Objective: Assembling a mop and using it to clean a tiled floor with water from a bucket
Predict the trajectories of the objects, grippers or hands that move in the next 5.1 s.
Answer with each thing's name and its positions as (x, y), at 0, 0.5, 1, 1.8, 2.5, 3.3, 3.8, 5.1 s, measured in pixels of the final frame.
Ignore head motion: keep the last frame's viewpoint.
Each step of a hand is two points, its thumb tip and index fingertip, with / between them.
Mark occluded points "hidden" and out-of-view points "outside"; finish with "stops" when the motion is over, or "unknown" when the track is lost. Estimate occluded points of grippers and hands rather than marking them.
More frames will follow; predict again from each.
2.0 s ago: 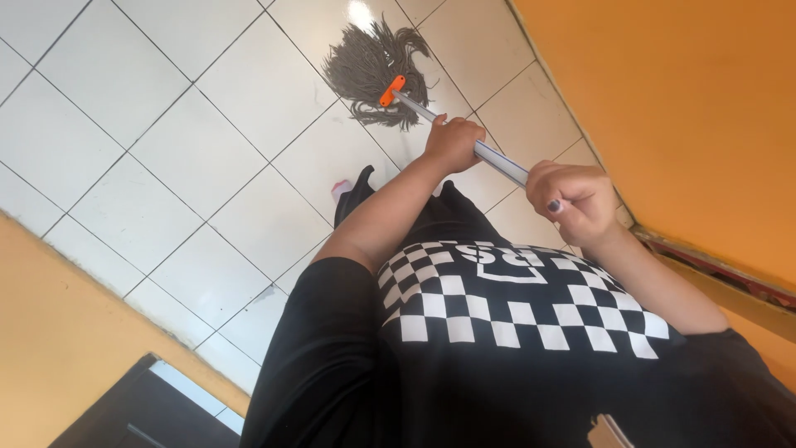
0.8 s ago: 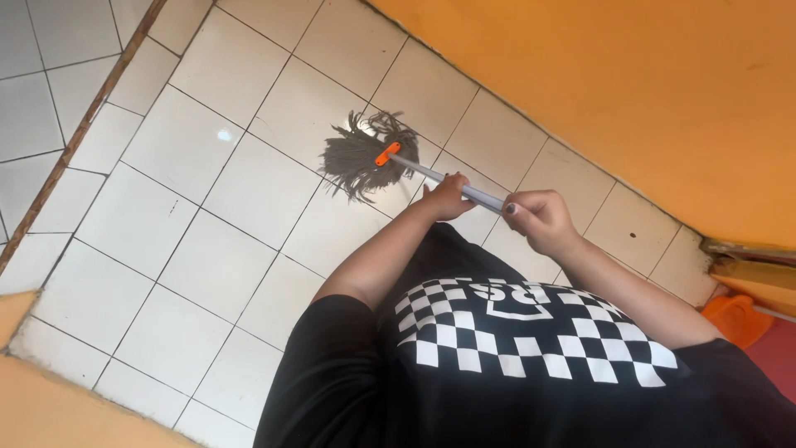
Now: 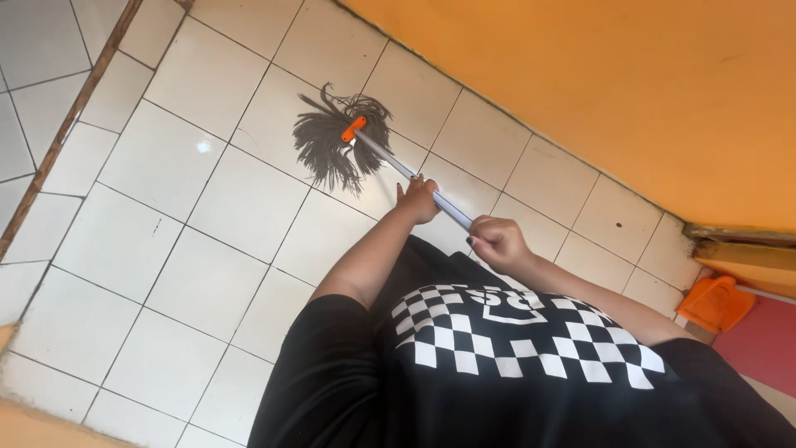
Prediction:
grey string mop with orange clamp and silver handle: (358, 133) (429, 178) (415, 93) (451, 145) (464, 71) (371, 189) (469, 136) (552, 126)
left hand: (444, 207)/(436, 192) (496, 229)/(492, 223) (455, 176)/(459, 156) (498, 193)/(498, 192) (490, 176)/(492, 154) (461, 223)/(451, 212) (512, 205)/(514, 188) (559, 201)/(565, 191)
right hand: (467, 237)/(490, 254) (525, 267)/(555, 278) (480, 206)/(504, 218) (540, 204)/(570, 229) (511, 193)/(536, 211) (589, 198)/(560, 227) (635, 221)/(622, 251) (709, 238)/(684, 246)

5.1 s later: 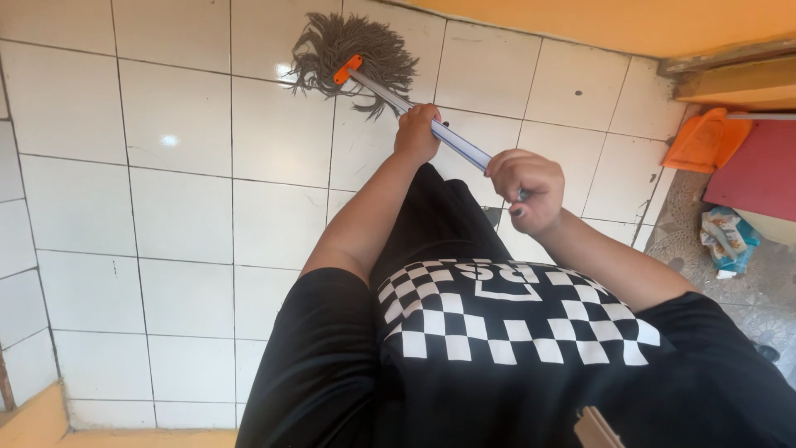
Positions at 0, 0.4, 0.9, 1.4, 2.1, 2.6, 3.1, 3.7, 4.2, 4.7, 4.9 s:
grey string mop with orange clamp and silver handle: (353, 73) (449, 42) (356, 148) (230, 223) (376, 179) (331, 225) (244, 269) (439, 261) (367, 309) (278, 323) (305, 319)
left hand: (438, 135)/(438, 122) (497, 132)/(500, 121) (472, 172)/(461, 163) (341, 219)/(333, 209) (422, 224)/(430, 209) (425, 243)/(421, 230) (352, 252)/(350, 237) (479, 267)/(487, 260) (456, 287)/(448, 280) (361, 305)/(354, 288) (393, 298)/(387, 281)
right hand: (510, 208)/(512, 204) (543, 188)/(554, 210) (560, 213)/(569, 230) (368, 257)/(387, 277) (384, 360)/(420, 364) (509, 372)/(481, 352) (435, 303)/(404, 324) (510, 438)/(521, 418) (552, 391)/(538, 395) (424, 371)/(428, 384) (476, 364)/(475, 380)

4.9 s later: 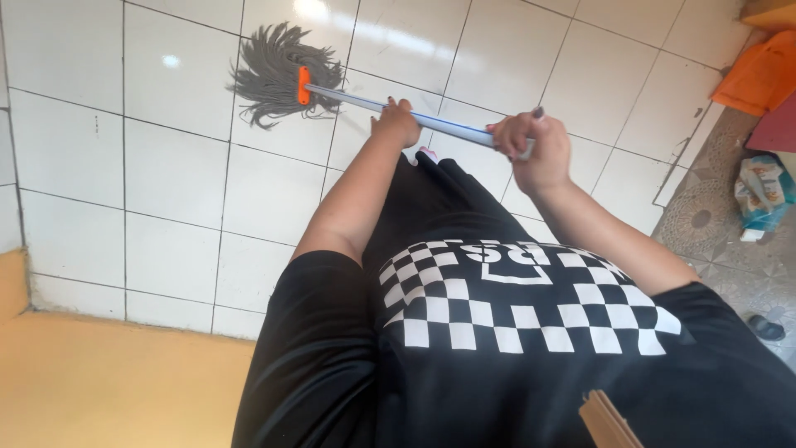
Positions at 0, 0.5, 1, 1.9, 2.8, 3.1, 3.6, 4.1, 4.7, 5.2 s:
grey string mop with orange clamp and silver handle: (310, 87) (469, 101) (313, 156) (363, 192) (341, 249) (279, 253) (392, 261) (384, 311) (194, 366) (266, 365)
left hand: (413, 124)/(408, 108) (501, 152)/(504, 141) (414, 190)/(413, 174) (458, 224)/(441, 195) (435, 249)/(427, 237) (378, 245)/(370, 238) (474, 258)/(467, 245) (473, 296)/(461, 285) (313, 331)/(299, 313) (376, 310)/(362, 296)
right hand: (535, 113)/(523, 154) (542, 200)/(542, 236) (493, 254)/(487, 272) (538, 311)/(531, 328) (510, 350)/(513, 352) (428, 321)/(442, 333) (533, 383)/(542, 398) (533, 447)/(537, 433) (308, 439)/(329, 430) outside/(411, 441)

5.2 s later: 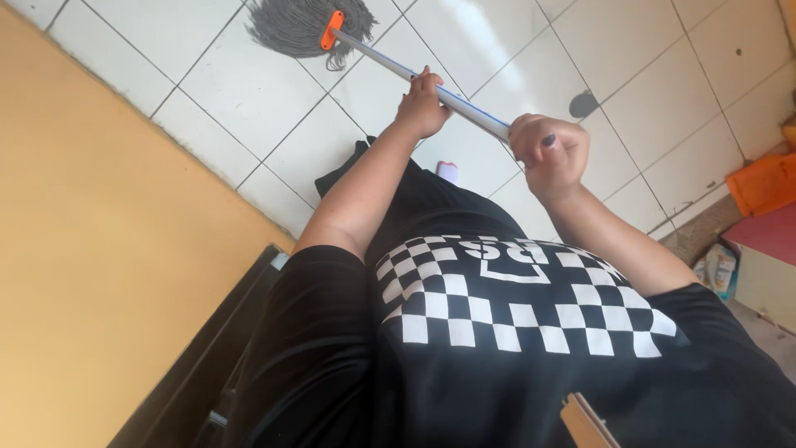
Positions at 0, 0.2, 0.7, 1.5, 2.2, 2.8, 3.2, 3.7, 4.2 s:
grey string mop with orange clamp and silver handle: (337, 34) (454, 28) (553, 72) (349, 182) (347, 142) (151, 90) (141, 139) (166, 164) (106, 163)
left hand: (451, 109)/(442, 87) (514, 124)/(515, 101) (587, 145)/(589, 134) (455, 172)/(444, 164) (458, 161)/(452, 153) (259, 148)/(263, 116) (300, 151)/(289, 133) (314, 167)/(313, 170) (261, 178)/(259, 169)
right hand: (545, 138)/(536, 169) (617, 181)/(602, 206) (703, 205)/(695, 226) (546, 217)/(564, 236) (534, 243)/(548, 252) (265, 195)/(292, 197) (233, 189)/(282, 204) (275, 266)/(309, 270) (223, 240)/(270, 235)

